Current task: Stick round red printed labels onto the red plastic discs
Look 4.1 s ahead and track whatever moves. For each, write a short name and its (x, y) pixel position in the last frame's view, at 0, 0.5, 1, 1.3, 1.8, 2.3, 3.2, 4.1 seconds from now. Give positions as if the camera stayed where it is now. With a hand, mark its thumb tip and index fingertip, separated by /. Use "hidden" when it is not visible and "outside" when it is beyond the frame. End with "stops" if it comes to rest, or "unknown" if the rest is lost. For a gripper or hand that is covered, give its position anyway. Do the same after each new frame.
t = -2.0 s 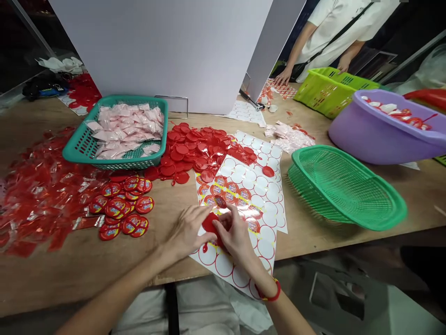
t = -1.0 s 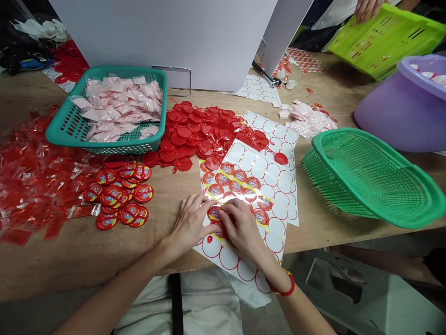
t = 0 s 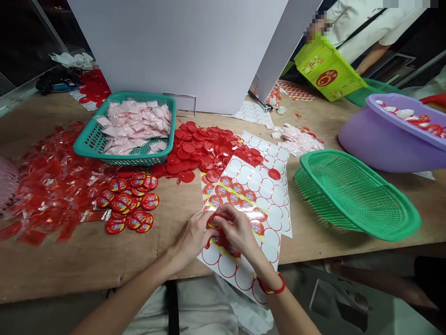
white sheet of round red labels: (238, 221) (238, 221) (238, 221) (238, 221) (238, 221) (241, 224) (233, 230) (236, 238)
red plastic disc: (215, 221) (210, 216) (210, 222) (165, 198) hidden hidden hidden hidden
round red printed label: (215, 221) (210, 216) (210, 222) (165, 198) hidden hidden hidden hidden
round red printed label: hidden hidden hidden hidden (220, 237) (222, 239) (219, 239) (244, 202)
left hand: (214, 229)/(219, 217) (215, 217)/(211, 217) (214, 229)/(213, 233) (167, 205)/(163, 188) (212, 242)/(212, 236) (219, 247)/(216, 251) (198, 244)/(196, 228) (214, 182)/(215, 176)
right hand: (216, 218)/(215, 217) (218, 226)/(211, 224) (219, 224)/(216, 228) (206, 249)/(209, 244) (230, 267)/(226, 270) (222, 247)/(216, 249) (228, 235)/(227, 243) (245, 212)/(245, 210)

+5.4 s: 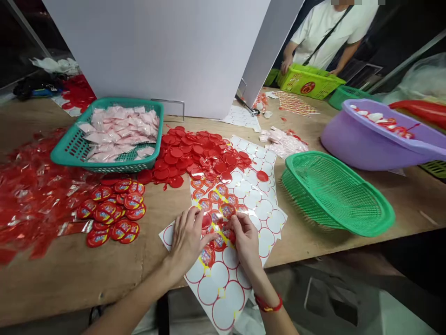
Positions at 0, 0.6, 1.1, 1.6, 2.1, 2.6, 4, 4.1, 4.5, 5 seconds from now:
white sheet of round red labels: (222, 248) (222, 248) (222, 248) (222, 248) (222, 248) (222, 248) (229, 245) (228, 246) (233, 244) (229, 247)
red plastic disc: (206, 221) (205, 220) (205, 222) (205, 221) (195, 223) (197, 232) (130, 233) stops
round red printed label: (227, 211) (204, 219) (204, 221) (204, 220) (194, 223) (195, 232) (128, 235) (128, 235) (128, 235) hidden
left hand: (210, 228)/(205, 210) (209, 232)/(203, 200) (210, 232)/(203, 200) (206, 229)/(204, 214) (205, 222)/(196, 210) (205, 228)/(198, 220) (166, 175)/(168, 174) (169, 177)/(169, 171) (199, 232)/(201, 211) (211, 300)/(212, 304)
right hand: (233, 215)/(232, 217) (211, 214)/(211, 221) (210, 215)/(211, 222) (207, 218)/(208, 211) (208, 227)/(202, 228) (208, 236)/(202, 236) (217, 229)/(214, 220) (219, 233)/(216, 223) (229, 242)/(224, 231) (227, 259)/(220, 249)

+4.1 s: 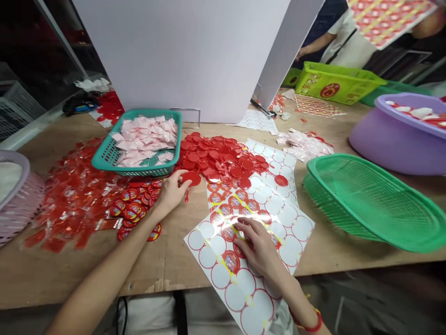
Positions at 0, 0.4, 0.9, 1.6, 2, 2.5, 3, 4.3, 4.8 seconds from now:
white sheet of round red labels: (249, 251) (254, 249) (250, 252) (246, 247) (244, 253) (239, 247) stops
red plastic disc: (190, 179) (195, 189) (195, 189) (195, 189) (195, 189) (195, 189) hidden (227, 232) (225, 229)
round red printed label: (231, 262) (231, 262) (231, 262) (234, 272) (256, 238) (221, 248) (238, 213) (228, 233) (225, 229)
left hand: (189, 180)/(189, 174) (219, 234)/(220, 214) (233, 303)/(233, 309) (228, 282)/(229, 270) (205, 261)/(199, 267) (211, 243)/(213, 254) (196, 188)/(197, 189) (224, 242)/(227, 217) (224, 243)/(225, 218)
right hand: (239, 237)/(235, 227) (249, 247)/(243, 235) (248, 264)/(240, 253) (238, 279)/(234, 286) (260, 245)/(256, 247) (228, 247)/(225, 241) (239, 227)/(240, 215) (236, 226)/(236, 233) (231, 227)/(229, 233)

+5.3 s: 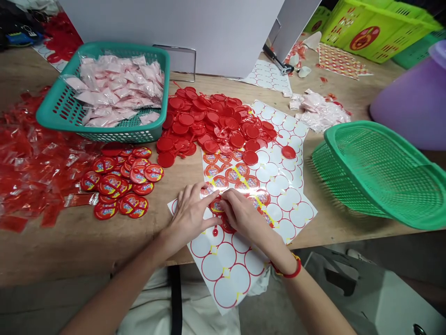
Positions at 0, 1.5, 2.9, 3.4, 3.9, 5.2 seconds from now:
white sheet of round red labels: (236, 228) (236, 228) (236, 228) (236, 228) (236, 228) (257, 230)
red plastic disc: (217, 205) (217, 205) (216, 200) (204, 211) (151, 175) (154, 174)
round red printed label: (217, 205) (217, 205) (215, 200) (205, 211) (151, 175) (154, 174)
left hand: (217, 217)/(220, 193) (217, 217)/(219, 193) (223, 206)/(212, 193) (205, 211)/(208, 205) (150, 176)/(153, 167) (228, 220)/(215, 211)
right hand: (223, 201)/(222, 208) (221, 204)/(219, 209) (227, 210)/(220, 215) (214, 215)/(210, 217) unknown

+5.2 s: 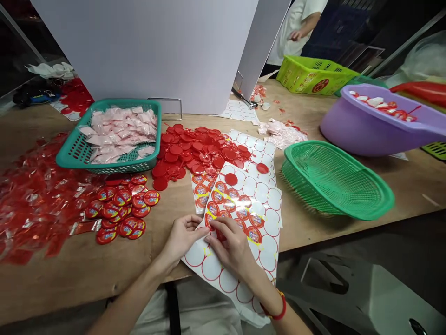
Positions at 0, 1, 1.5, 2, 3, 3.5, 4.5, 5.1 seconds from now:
white sheet of round red labels: (233, 233) (239, 249) (237, 250) (237, 243) stops
round red printed label: (211, 221) (209, 226) (219, 219) (209, 217) (242, 209) (226, 212) (217, 216) (217, 216)
left hand: (214, 229)/(205, 225) (194, 233)/(196, 210) (192, 232)/(200, 220) (202, 222)/(205, 224) (207, 215)/(215, 219) (221, 225)/(219, 200) (222, 225)/(215, 201) (219, 223)/(214, 209)
right hand: (210, 234)/(208, 225) (211, 230)/(213, 229) (223, 216)/(225, 224) (216, 218)/(217, 220) (245, 211)/(246, 211) (231, 210)/(233, 197) (221, 214)/(219, 217) (221, 215)/(217, 205)

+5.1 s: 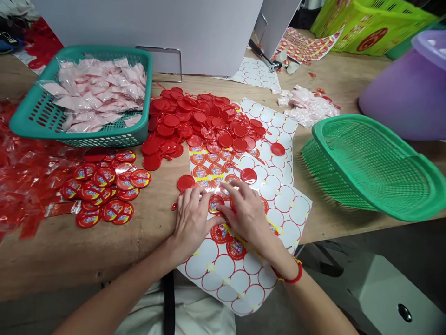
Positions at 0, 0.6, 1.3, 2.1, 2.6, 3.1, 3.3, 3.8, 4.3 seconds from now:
white sheet of round red labels: (242, 234) (242, 234) (242, 234) (236, 238) (236, 235) (237, 231) (237, 221) (229, 212) (229, 212)
red plastic disc: (216, 204) (211, 200) (180, 197) hidden hidden hidden hidden hidden hidden
round red printed label: (216, 204) (211, 200) (180, 197) hidden hidden hidden hidden hidden hidden
round red printed label: hidden hidden hidden (215, 210) (213, 207) (214, 203) (226, 190) (209, 205) (226, 185)
left hand: (219, 211)/(213, 195) (218, 199)/(209, 188) (181, 194)/(181, 188) (211, 217)/(212, 221) (210, 214)/(212, 211) (209, 221)/(210, 205) (201, 210)/(202, 190) (204, 203)/(206, 217) (181, 194)/(187, 180)
right hand: (221, 202)/(217, 191) (220, 211)/(215, 215) (216, 206)/(218, 211) (215, 220)/(213, 214) (211, 214)/(208, 207) (216, 207)/(211, 212) (236, 190)/(232, 196) (217, 211)/(212, 205) (228, 198)/(232, 188)

